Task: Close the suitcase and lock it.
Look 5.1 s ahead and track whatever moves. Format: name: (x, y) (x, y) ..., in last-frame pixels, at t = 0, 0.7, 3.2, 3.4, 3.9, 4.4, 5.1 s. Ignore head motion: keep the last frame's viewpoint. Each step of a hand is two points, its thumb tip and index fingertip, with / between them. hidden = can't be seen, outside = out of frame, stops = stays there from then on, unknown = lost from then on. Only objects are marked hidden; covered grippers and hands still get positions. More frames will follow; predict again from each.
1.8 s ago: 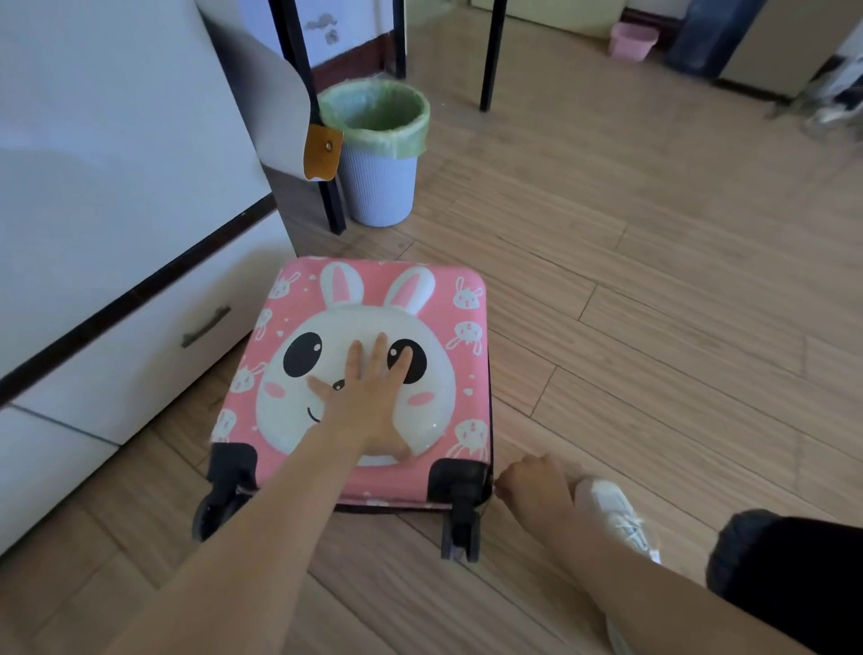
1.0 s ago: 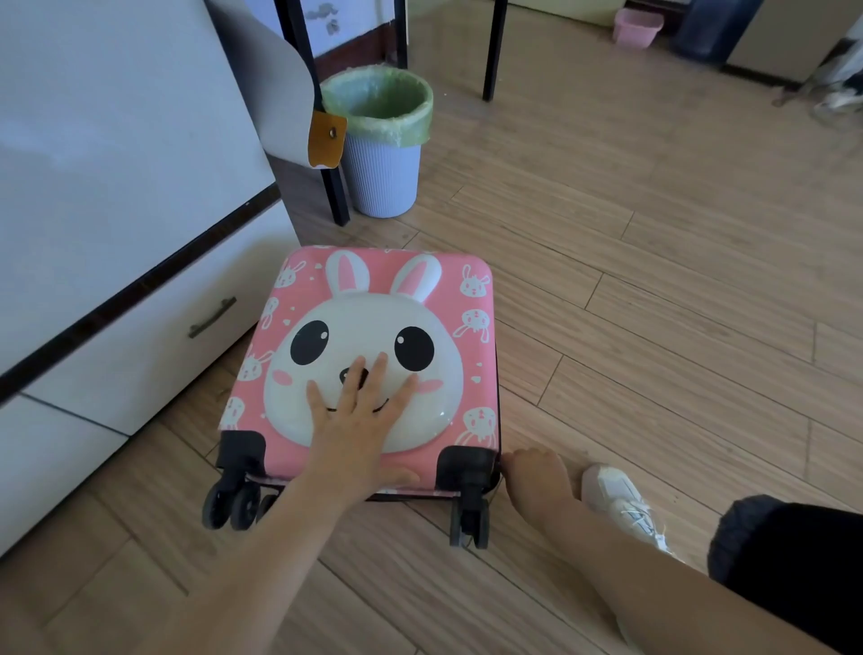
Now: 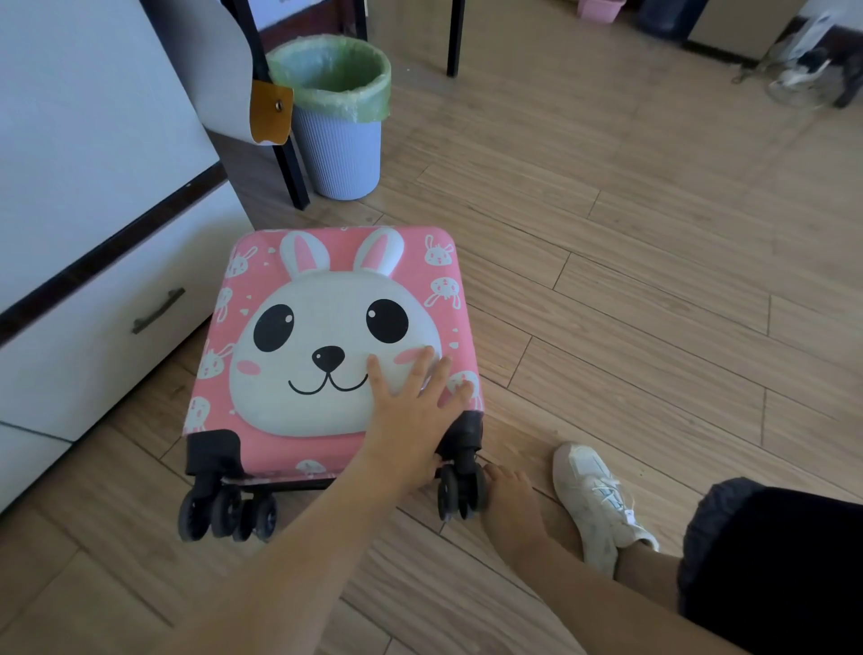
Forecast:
pink bunny suitcase: (334, 358) (336, 357) (326, 368) (330, 368) (341, 364) (342, 364) (350, 367)
left hand: (420, 470)/(449, 381) (392, 469)/(426, 384) (263, 503)/(253, 463) (288, 500)/(285, 478) (314, 485)/(311, 488) (315, 493)/(317, 490) (266, 513)/(276, 510)
right hand: (471, 537)/(471, 517) (481, 549)/(473, 532) (275, 460)/(268, 460) (277, 441)/(252, 407) (289, 441)/(265, 386) (276, 441)/(258, 378) (279, 431)/(261, 383)

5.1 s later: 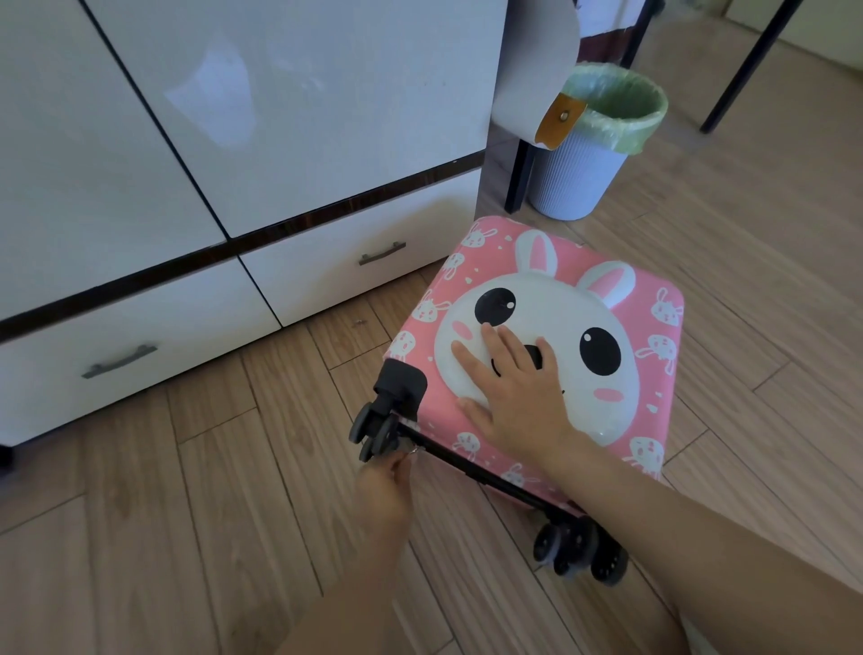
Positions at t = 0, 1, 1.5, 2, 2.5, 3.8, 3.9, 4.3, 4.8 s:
pink bunny suitcase: (537, 370) (550, 382) (547, 379) (547, 377) (548, 375) (533, 360) (532, 360) (519, 361) (462, 371)
left hand: (404, 459)/(411, 461) (367, 425)/(369, 430) (378, 388)/(376, 397) (382, 369)/(383, 376) (411, 306)/(414, 315) (559, 265)/(530, 229) (557, 265)/(530, 225) (543, 267)/(529, 231) (509, 299)/(505, 256)
right hand: (464, 396)/(465, 347) (488, 425)/(481, 374) (486, 426)/(478, 376) (486, 428)/(478, 377) (491, 391)/(492, 356) (592, 247)/(593, 261) (587, 244)/(590, 259) (583, 252)/(584, 270) (573, 315)/(572, 326)

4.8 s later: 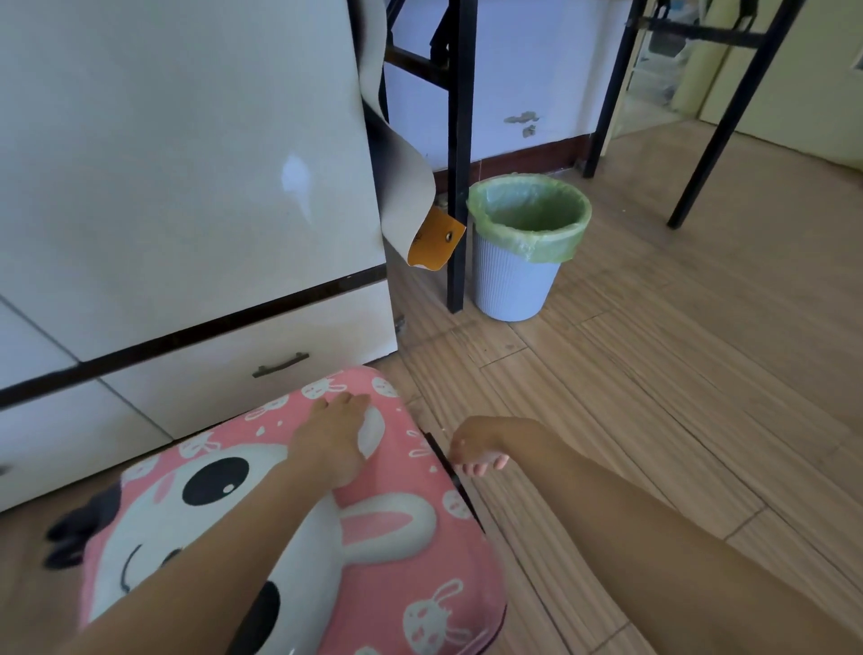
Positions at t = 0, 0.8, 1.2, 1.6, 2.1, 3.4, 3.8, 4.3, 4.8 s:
pink bunny suitcase: (290, 533) (221, 630) outside outside outside (166, 649) (134, 616) (21, 621) outside
left hand: (357, 443)/(366, 389) (331, 531)/(365, 464) (319, 553)/(364, 492) (332, 548)/(355, 489) (351, 531)/(357, 483) (152, 442)/(161, 406) (5, 440)/(20, 415) outside outside
right hand: (450, 457)/(460, 465) (417, 556)/(417, 517) (411, 605)/(418, 565) (425, 597)/(438, 584) (450, 609)/(425, 600) (358, 463)/(342, 476) (275, 391)/(257, 397) (105, 324)/(53, 328) (14, 322)/outside

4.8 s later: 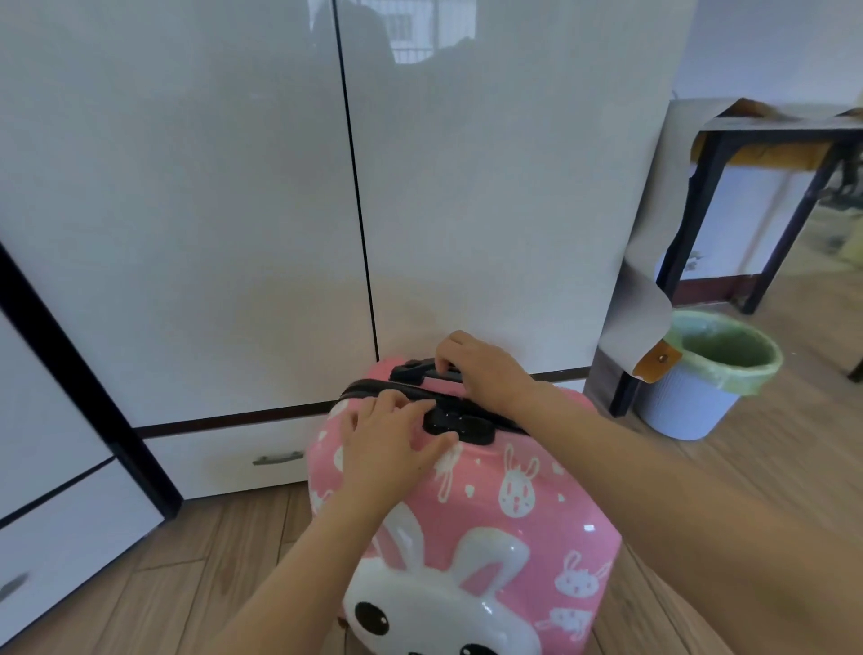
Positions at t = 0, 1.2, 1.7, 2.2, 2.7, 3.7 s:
pink bunny suitcase: (458, 527) (454, 449) stops
left hand: (452, 424)/(431, 386) (451, 373)/(443, 358) (447, 376)/(445, 363) (457, 384)/(445, 364) (451, 372)/(446, 362) (453, 373)/(447, 361)
right hand: (467, 373)/(443, 371) (467, 382)/(478, 361) (478, 379)/(478, 364) (462, 378)/(474, 366) stops

